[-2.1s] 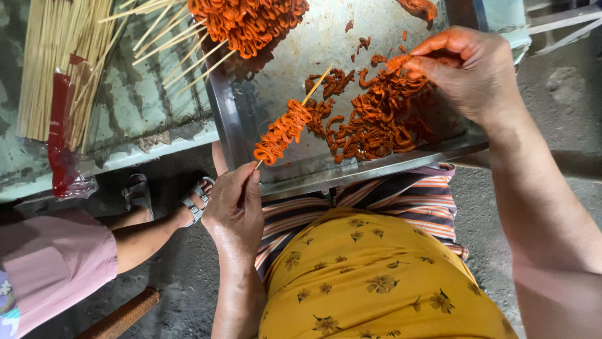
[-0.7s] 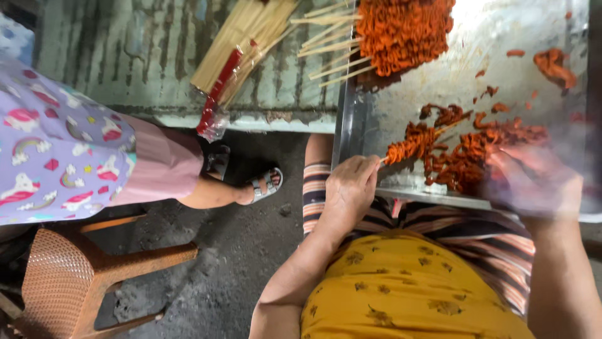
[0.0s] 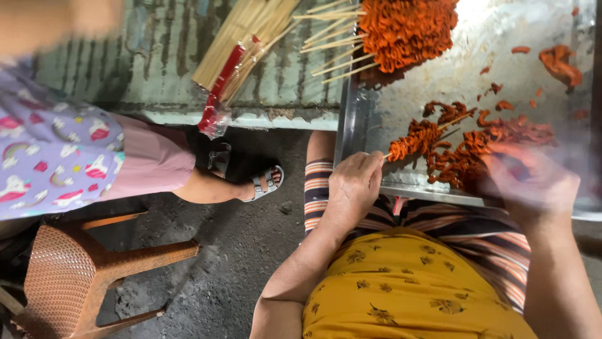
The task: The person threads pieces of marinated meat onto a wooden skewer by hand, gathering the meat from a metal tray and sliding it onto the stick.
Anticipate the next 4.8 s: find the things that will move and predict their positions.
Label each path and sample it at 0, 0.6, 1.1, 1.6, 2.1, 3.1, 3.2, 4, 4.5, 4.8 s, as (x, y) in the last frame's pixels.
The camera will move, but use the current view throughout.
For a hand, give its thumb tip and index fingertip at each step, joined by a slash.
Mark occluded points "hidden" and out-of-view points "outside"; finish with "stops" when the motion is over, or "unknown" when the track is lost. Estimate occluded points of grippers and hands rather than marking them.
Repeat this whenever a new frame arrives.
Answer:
wooden skewer with orange meat: (417, 141) (413, 141) (430, 160) (427, 162) (422, 161) (417, 160) (417, 160) (423, 169) stops
left hand: (380, 162)/(379, 159) (374, 163)/(374, 157) (384, 175)/(385, 167) (377, 183)/(385, 170) (372, 177)/(378, 168) (372, 177)/(373, 169) (373, 177)/(374, 170) (375, 186)/(378, 174) (373, 187)/(380, 174) (368, 187)/(378, 174)
right hand: (490, 154)/(499, 145) (508, 146)/(508, 140) (528, 133)/(511, 126) (519, 140)/(517, 129) (513, 148)/(518, 129) (512, 146)/(524, 133) (515, 146)/(528, 135) (524, 144)/(515, 130) (525, 143)/(521, 133) (518, 146)/(515, 132)

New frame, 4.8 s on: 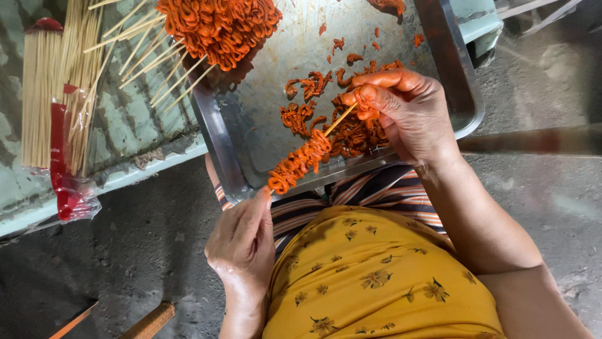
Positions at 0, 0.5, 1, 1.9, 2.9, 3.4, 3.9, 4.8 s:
long orange marinated meat strip: (365, 105) (358, 107) (349, 115) (342, 108) (346, 101) (347, 105) (354, 117) (349, 115)
right hand: (372, 94)/(364, 81) (363, 100)/(358, 86) (364, 100)/(355, 92) (349, 98)/(347, 87) (369, 90)/(360, 80) (367, 93)/(360, 86) (370, 115)/(367, 97) (371, 80)/(346, 86)

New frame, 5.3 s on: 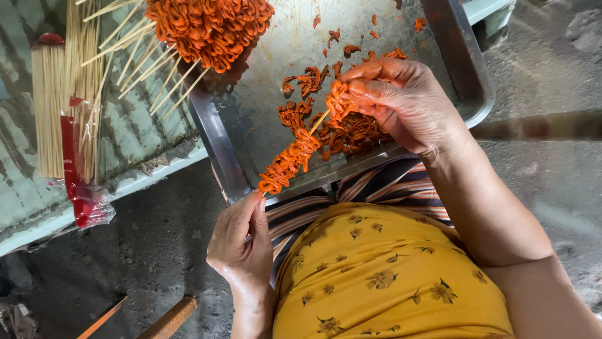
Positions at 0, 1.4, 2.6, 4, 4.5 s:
wooden skewer with orange meat: (293, 159) (294, 155) (296, 156) (308, 145) (295, 138)
long orange marinated meat strip: (340, 100) (331, 96) (335, 99) (325, 124) (307, 117)
left hand: (262, 199)/(255, 192) (267, 195)/(263, 191) (269, 195)/(263, 188) (279, 190)/(273, 180) (269, 187)/(261, 179)
right hand: (362, 87)/(351, 75) (363, 98)/(344, 107) (358, 89)/(361, 75) (332, 105)/(325, 112) (328, 136)/(319, 123)

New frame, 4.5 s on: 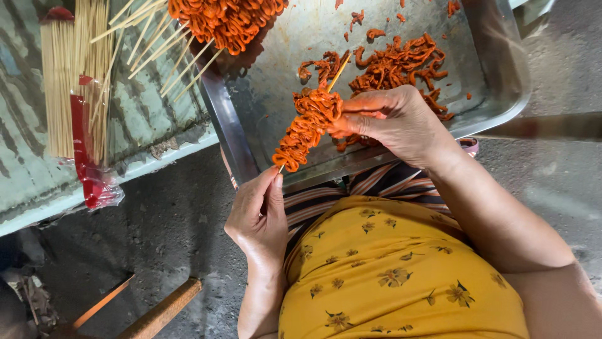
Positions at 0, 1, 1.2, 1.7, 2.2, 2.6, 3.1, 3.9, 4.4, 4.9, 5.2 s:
wooden skewer with orange meat: (309, 127) (293, 107) (289, 101) (272, 96) (265, 103) (264, 104) (272, 105) (293, 114) (332, 134) stops
long orange marinated meat strip: (322, 105) (305, 85) (301, 79) (282, 73) (274, 79) (272, 81) (283, 83) (306, 94) (353, 117) stops
left hand: (279, 177)/(271, 169) (262, 161)/(255, 155) (261, 155)/(257, 150) (249, 153)/(245, 146) (247, 154)/(241, 148) (247, 155)/(242, 148) (250, 156)/(245, 149) (264, 161)/(259, 155) (291, 176)/(287, 168) stops
right hand: (343, 126)/(334, 112) (448, 97)/(447, 81) (439, 117)/(440, 100) (374, 112)/(378, 99) (392, 93)/(380, 88) (402, 86)/(398, 63) (403, 88)/(402, 74) (412, 71)/(405, 55) (409, 74)/(404, 58) (412, 70)/(412, 54) (412, 69)/(411, 51)

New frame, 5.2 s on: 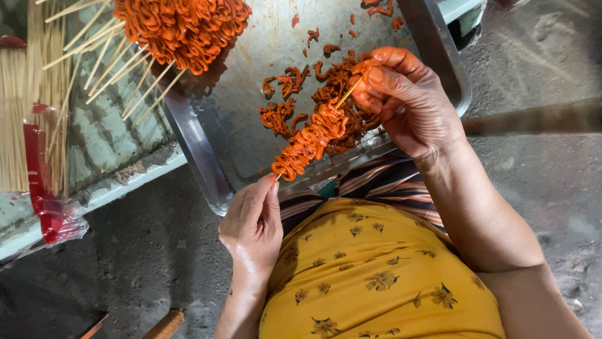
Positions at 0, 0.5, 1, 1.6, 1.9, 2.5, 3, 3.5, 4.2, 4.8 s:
wooden skewer with orange meat: (311, 140) (305, 142) (310, 142) (307, 143) (306, 144) (313, 134) (264, 104) (251, 103) (250, 106) (254, 103)
short orange marinated meat strip: (362, 76) (360, 83) (360, 79) (356, 83) (355, 88) (336, 105) (275, 70) (260, 70) (257, 67) (263, 66)
left hand: (274, 184)/(269, 176) (271, 183)/(268, 174) (275, 184)/(270, 176) (272, 185)/(266, 176) (269, 184)/(263, 176) (275, 177)/(269, 170) (240, 162)/(233, 157) (236, 162)/(228, 155) stops
right hand: (382, 74)/(380, 58) (378, 80)/(373, 67) (379, 84)/(376, 67) (375, 87)/(371, 72) (377, 88)/(372, 78) (359, 105)/(357, 90) (392, 86)/(393, 74) (353, 82)/(333, 73) (313, 118)/(311, 114) (331, 140)/(326, 119)

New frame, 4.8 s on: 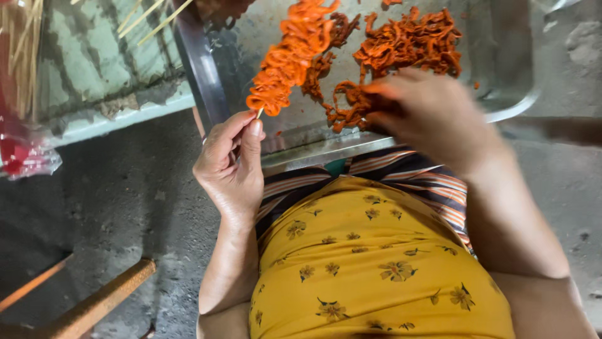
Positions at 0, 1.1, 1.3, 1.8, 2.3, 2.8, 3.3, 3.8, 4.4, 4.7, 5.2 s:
wooden skewer with orange meat: (293, 55) (280, 55) (280, 52) (301, 63) (291, 62) (295, 63) (300, 69) (297, 71) (298, 73) (323, 90) (317, 87)
short orange marinated meat strip: (314, 11) (301, 6) (302, 4) (325, 25) (315, 23) (319, 23) (323, 31) (322, 33) (321, 37) (351, 60) (343, 58)
bunch of orange meat strips: hidden (402, 52) (396, 72) hidden hidden hidden hidden hidden hidden hidden hidden
curled orange meat strip: hidden hidden hidden hidden hidden hidden (419, 91) (450, 78) (422, 77) (410, 71) (421, 63)
left hand: (256, 125)/(249, 114) (252, 128)/(243, 117) (253, 128)/(245, 116) (260, 127)/(255, 118) (257, 125)/(252, 116) (258, 127)/(253, 117) (262, 131)/(255, 121) (260, 131)/(255, 121) (261, 133)/(256, 122) (277, 141)/(272, 130) (275, 138)/(270, 127)
right hand: (369, 116)/(370, 91) (418, 51)/(407, 34) (409, 68)/(399, 56) (411, 95)/(401, 76) (474, 86)/(480, 68) (423, 98)/(430, 88) (424, 95)/(433, 85) (473, 73)/(483, 50) (452, 60)/(452, 42) (440, 48)/(426, 42) (424, 64)/(430, 40)

